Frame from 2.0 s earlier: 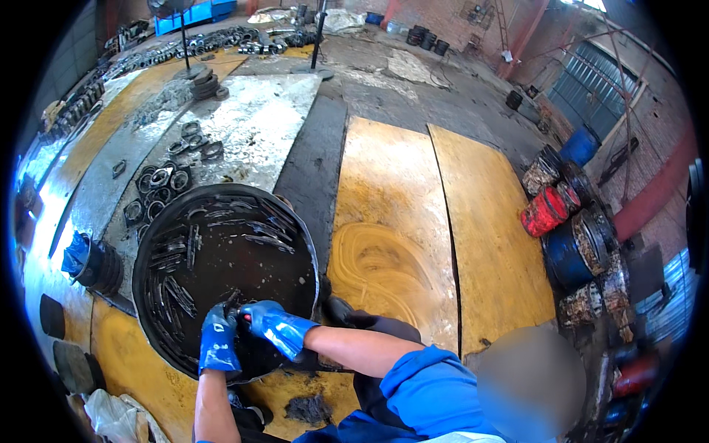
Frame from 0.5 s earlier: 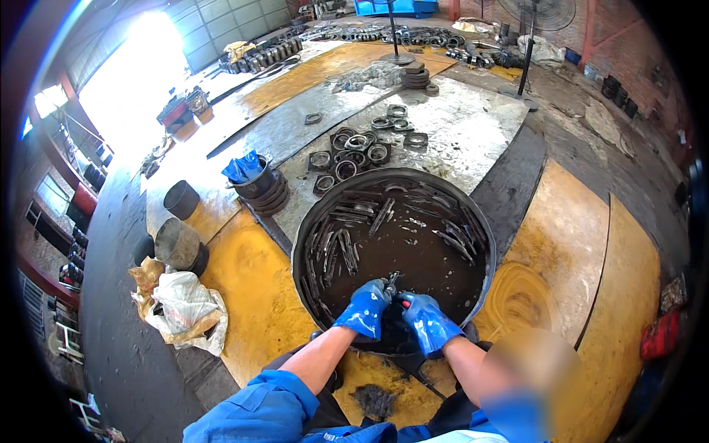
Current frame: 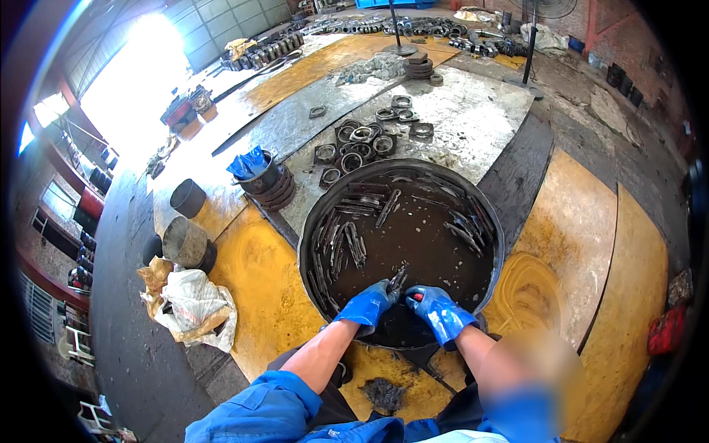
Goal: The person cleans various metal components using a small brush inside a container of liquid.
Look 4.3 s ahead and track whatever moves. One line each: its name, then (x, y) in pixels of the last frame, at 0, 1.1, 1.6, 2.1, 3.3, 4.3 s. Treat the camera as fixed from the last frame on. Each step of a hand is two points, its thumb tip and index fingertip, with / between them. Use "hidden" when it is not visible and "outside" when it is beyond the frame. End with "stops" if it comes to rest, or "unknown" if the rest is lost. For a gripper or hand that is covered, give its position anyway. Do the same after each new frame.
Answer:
small brush with red-tipped handle: (414, 297) (416, 281) (418, 268) (385, 309) (409, 268) (423, 284)
square metal flange with round bore: (397, 281) (387, 282) (392, 263) (372, 286) (379, 274) (384, 270)
left hand: (398, 292)/(392, 284) (378, 294)/(380, 284) (383, 279)/(384, 275) (371, 271)/(379, 268) (372, 268)/(378, 267) (388, 270)/(385, 270)
right hand: (409, 301)/(407, 294) (413, 285)/(409, 285) (413, 272)/(413, 268) (386, 314)/(380, 301) (411, 276)/(407, 266) (417, 286)/(417, 284)

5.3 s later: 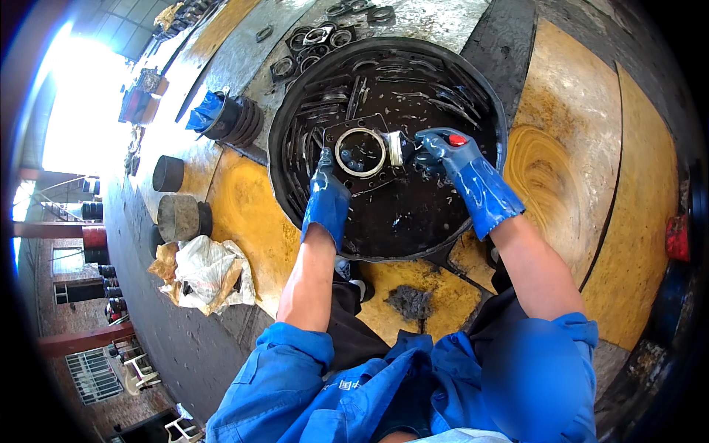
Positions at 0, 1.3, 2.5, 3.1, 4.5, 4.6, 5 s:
small brush with red-tipped handle: (423, 144) (413, 144) (407, 170) (408, 168) (402, 199) (413, 199) (419, 203)
square metal flange with round bore: (360, 153) (384, 173) (367, 168) (367, 181) (373, 197) (380, 197) (380, 186)
left hand: (313, 173)/(313, 176) (356, 162)/(367, 162) (342, 162)/(352, 164) (354, 162)/(368, 160) (376, 215)/(379, 205) (362, 212)/(358, 201) (353, 181)/(364, 183)
right hand: (424, 137)/(417, 136) (415, 150)/(411, 142) (405, 167)/(405, 165) (407, 168)/(404, 163) (413, 206)/(401, 201) (422, 206)/(410, 202) (429, 205)/(415, 202)

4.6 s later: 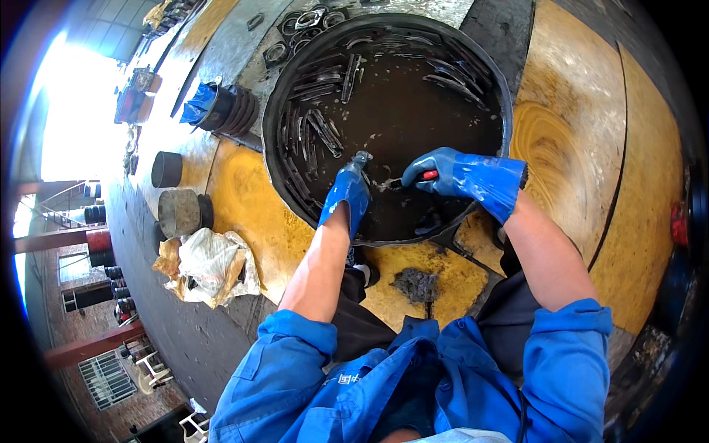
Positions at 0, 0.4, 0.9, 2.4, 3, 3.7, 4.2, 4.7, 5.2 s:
small brush with red-tipped handle: (410, 179) (416, 183) (405, 155) (437, 149) (443, 151) (431, 156) (421, 159) (420, 155) (412, 178)
square metal flange with round bore: (376, 179) (374, 168) (378, 168) (423, 159) (406, 157) (403, 174) (393, 188) (390, 177) (389, 189)
left hand: (358, 196)/(353, 185) (346, 165)/(357, 165) (372, 168)/(382, 172) (397, 175)/(400, 170) (401, 186)/(383, 148) (401, 168)/(390, 159) (382, 174)/(388, 179) (383, 160)/(386, 153) (384, 165)/(375, 160)
right hand: (419, 186)/(407, 183) (427, 184)/(412, 183) (414, 165)/(402, 158) (432, 152)/(424, 149) (434, 156)/(428, 152) (433, 157)/(428, 154) (423, 161)/(419, 158) (410, 154)/(410, 156) (416, 184)/(412, 181)

